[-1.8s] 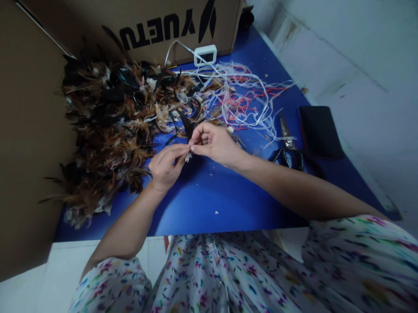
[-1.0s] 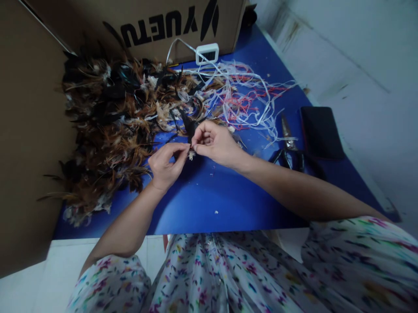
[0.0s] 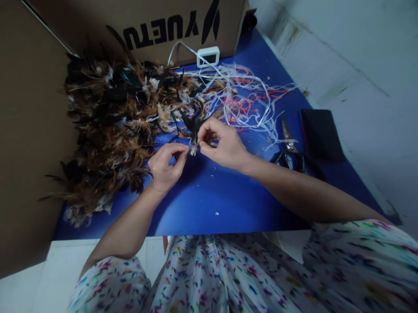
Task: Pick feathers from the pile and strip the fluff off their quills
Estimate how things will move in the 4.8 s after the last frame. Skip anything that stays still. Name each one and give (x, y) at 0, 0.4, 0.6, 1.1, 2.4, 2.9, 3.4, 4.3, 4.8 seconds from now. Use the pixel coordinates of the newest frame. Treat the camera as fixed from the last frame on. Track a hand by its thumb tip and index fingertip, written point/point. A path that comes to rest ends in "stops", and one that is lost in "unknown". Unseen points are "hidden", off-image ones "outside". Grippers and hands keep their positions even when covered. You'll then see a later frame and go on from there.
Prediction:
bunch of long black feathers: (193, 127) (193, 127) (194, 125) (193, 126) (179, 115) (188, 111) (199, 111) (192, 107) (178, 109)
left hand: (185, 151)/(187, 149) (186, 152)/(190, 151) (187, 152)/(189, 151) (194, 150)/(189, 149) (196, 156)/(189, 146) (198, 155)/(192, 147) (196, 156)/(194, 148) (199, 153)/(190, 143) (194, 150)/(186, 139)
right hand: (201, 145)/(201, 140) (204, 143)/(196, 146) (203, 143)/(195, 146) (203, 144)/(197, 148) (201, 145)/(201, 142) (196, 146)/(202, 135) (195, 147)/(197, 132) (195, 144)/(200, 132) (197, 142)/(201, 132)

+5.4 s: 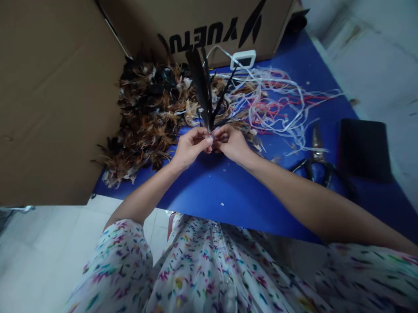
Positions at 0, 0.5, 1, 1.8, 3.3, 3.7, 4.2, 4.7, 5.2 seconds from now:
bunch of long black feathers: (203, 90) (107, 100) (74, 144) (95, 148) stops
left hand: (217, 140)/(209, 136) (138, 152)/(133, 150) (90, 175)/(89, 173) (97, 173)/(94, 177) (153, 132)/(154, 124) (170, 126)/(173, 120) (174, 125)/(176, 124) (170, 129)/(177, 125) (195, 128)/(199, 121)
right hand: (212, 145)/(214, 137) (214, 148)/(212, 142) (211, 147)/(213, 142) (210, 148)/(210, 145) (199, 159)/(197, 149) stops

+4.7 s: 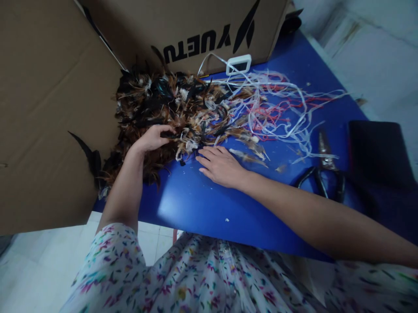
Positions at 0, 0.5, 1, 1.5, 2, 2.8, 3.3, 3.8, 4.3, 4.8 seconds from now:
small bunch of tan fluffy feathers: hidden hidden hidden hidden hidden (205, 120) (208, 110) (194, 132) (192, 135) (181, 127)
left hand: (169, 140)/(175, 136) (193, 139)/(197, 131) (177, 136)/(181, 131) (197, 152)/(198, 144) (202, 157)/(205, 147) (191, 147)/(192, 143) (189, 143)/(191, 139) (189, 140)/(191, 138) (191, 142)/(191, 145) (185, 135)/(182, 140)
right hand: (200, 169)/(196, 160) (199, 169)/(197, 160) (201, 166)/(200, 162) (210, 148)/(205, 148) (202, 139)/(206, 141) (210, 117)/(211, 117) (214, 110)/(216, 110) (193, 134)/(198, 133) (192, 135)/(197, 133) (207, 120)/(206, 117)

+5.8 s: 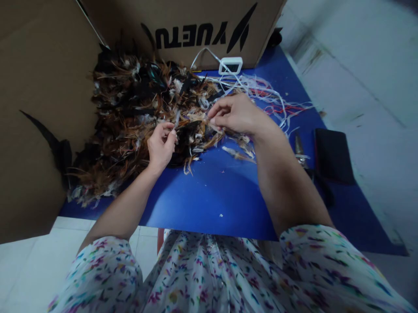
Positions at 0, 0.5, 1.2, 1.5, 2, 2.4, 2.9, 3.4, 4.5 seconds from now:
small bunch of tan fluffy feathers: (177, 119) (193, 122) (184, 124) (183, 124) (183, 124) (191, 126) (195, 128) (195, 128) (182, 122)
left hand: (177, 130)/(174, 128) (193, 136)/(191, 142) (186, 130)/(180, 137) (186, 129)/(179, 138) (185, 130)/(180, 136) (189, 136)/(185, 137) (193, 138)/(187, 141) (193, 138)/(186, 140) (181, 127)/(176, 134)
right hand: (210, 122)/(206, 120) (199, 126)/(196, 114) (209, 149)/(205, 147) (210, 138)/(207, 142) (209, 127)/(208, 129) (201, 132)/(208, 137) (201, 132)/(208, 137) (201, 132)/(207, 137) (185, 134)/(191, 135)

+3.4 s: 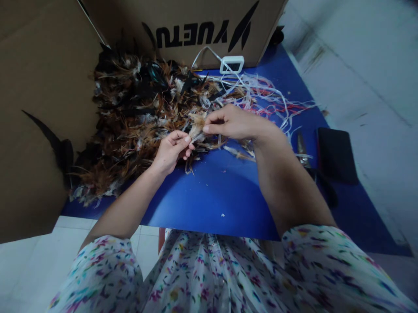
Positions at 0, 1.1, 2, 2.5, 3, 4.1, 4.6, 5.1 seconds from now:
small bunch of tan fluffy feathers: (197, 127) (183, 121) (189, 120) (189, 121) (183, 117) (186, 118) stops
left hand: (195, 138)/(188, 140) (182, 126)/(177, 133) (190, 132)/(185, 136) (191, 133)/(187, 138) (184, 129)/(181, 133) (182, 131)/(182, 135) (188, 133)/(185, 138) (191, 134)/(188, 140)
right hand: (203, 132)/(208, 136) (186, 133)/(192, 135) (181, 128)/(191, 134) (185, 133)/(193, 136) (189, 124)/(198, 130) (183, 129)/(190, 130) (182, 132)/(193, 135) (183, 131)/(199, 136)

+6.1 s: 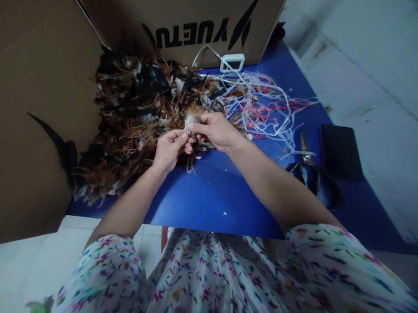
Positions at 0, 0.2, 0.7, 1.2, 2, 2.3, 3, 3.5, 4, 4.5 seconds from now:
small bunch of tan fluffy feathers: (191, 118) (191, 118) (190, 120) (192, 119) (188, 119) (187, 119) (202, 123) (202, 123) (184, 114) (185, 116)

